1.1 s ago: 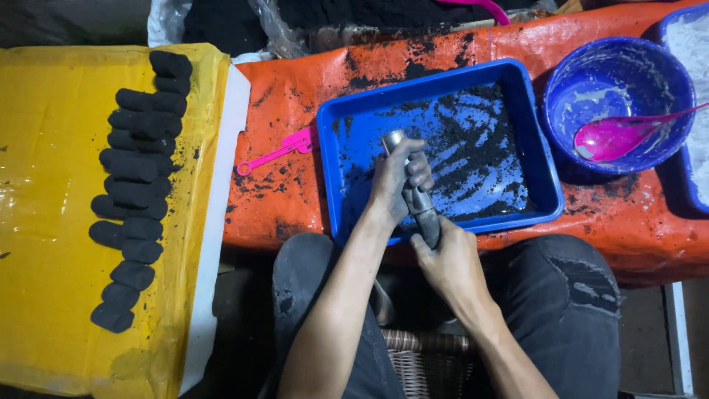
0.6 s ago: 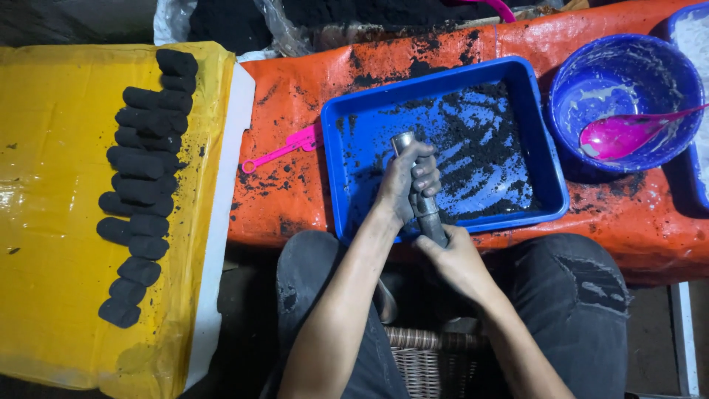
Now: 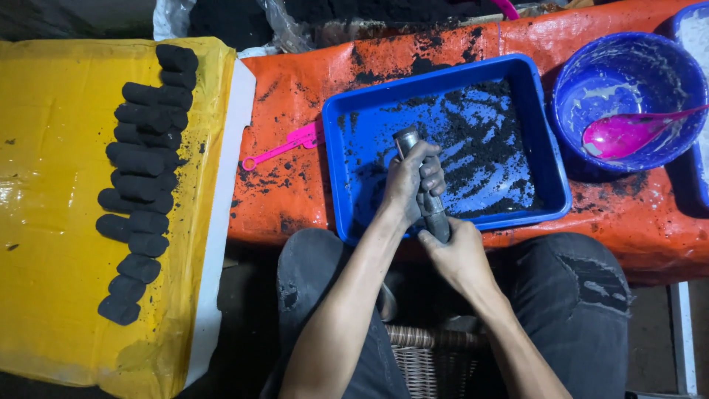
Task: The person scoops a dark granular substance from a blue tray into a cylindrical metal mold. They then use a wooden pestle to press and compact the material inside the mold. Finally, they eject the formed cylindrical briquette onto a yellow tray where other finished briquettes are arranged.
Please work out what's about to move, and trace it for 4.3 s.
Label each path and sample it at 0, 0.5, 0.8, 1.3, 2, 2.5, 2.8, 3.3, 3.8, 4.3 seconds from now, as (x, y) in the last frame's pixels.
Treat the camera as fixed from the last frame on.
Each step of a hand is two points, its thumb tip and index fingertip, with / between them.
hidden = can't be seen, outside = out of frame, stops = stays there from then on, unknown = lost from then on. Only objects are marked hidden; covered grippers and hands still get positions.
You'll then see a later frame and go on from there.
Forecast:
cylindrical metal mold: (419, 172) (422, 170) (427, 171) (431, 177) (449, 200) (426, 176) (416, 152) (434, 147) stops
blackened wooden pestle: (438, 226) (438, 217) (441, 211) (421, 240) (415, 252) (415, 234) (422, 205) (431, 200) stops
black cylindrical briquette: hidden (407, 124) (412, 121) (441, 120) (489, 148) (515, 137) (506, 142) (476, 157) (467, 158) (385, 163)
left hand: (439, 146)/(426, 159) (445, 147)/(435, 164) (448, 148)/(435, 168) (456, 170)/(447, 182) (486, 200)/(468, 210) (453, 164)/(435, 145) (437, 159)/(400, 122) (472, 185)/(461, 125) (467, 183)/(464, 131) (393, 177)/(387, 147)
right hand: (421, 236)/(428, 235) (418, 228)/(436, 198) (416, 220)/(440, 193) (494, 148)/(486, 145) (479, 149)/(475, 148) (514, 136)/(504, 135) (502, 140)/(508, 135) (478, 153)/(476, 147) (473, 155)/(467, 148) (471, 157)/(461, 155)

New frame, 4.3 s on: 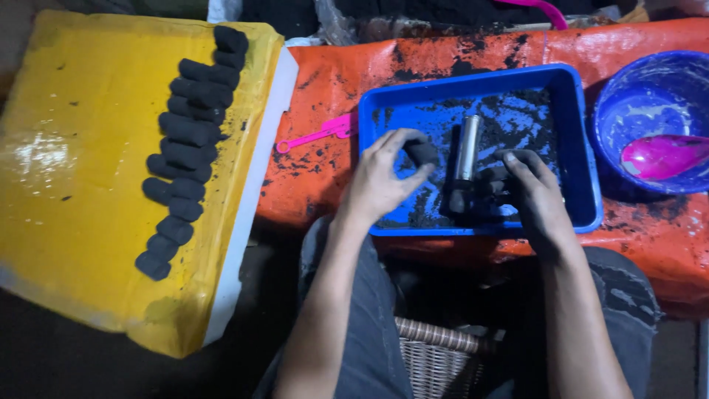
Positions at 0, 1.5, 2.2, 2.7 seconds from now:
black cylindrical briquette: (421, 153) (170, 183) stops
left hand: (427, 168)/(425, 138) (179, 186)/(158, 166) stops
right hand: (506, 158)/(495, 156) (487, 167)/(483, 172) stops

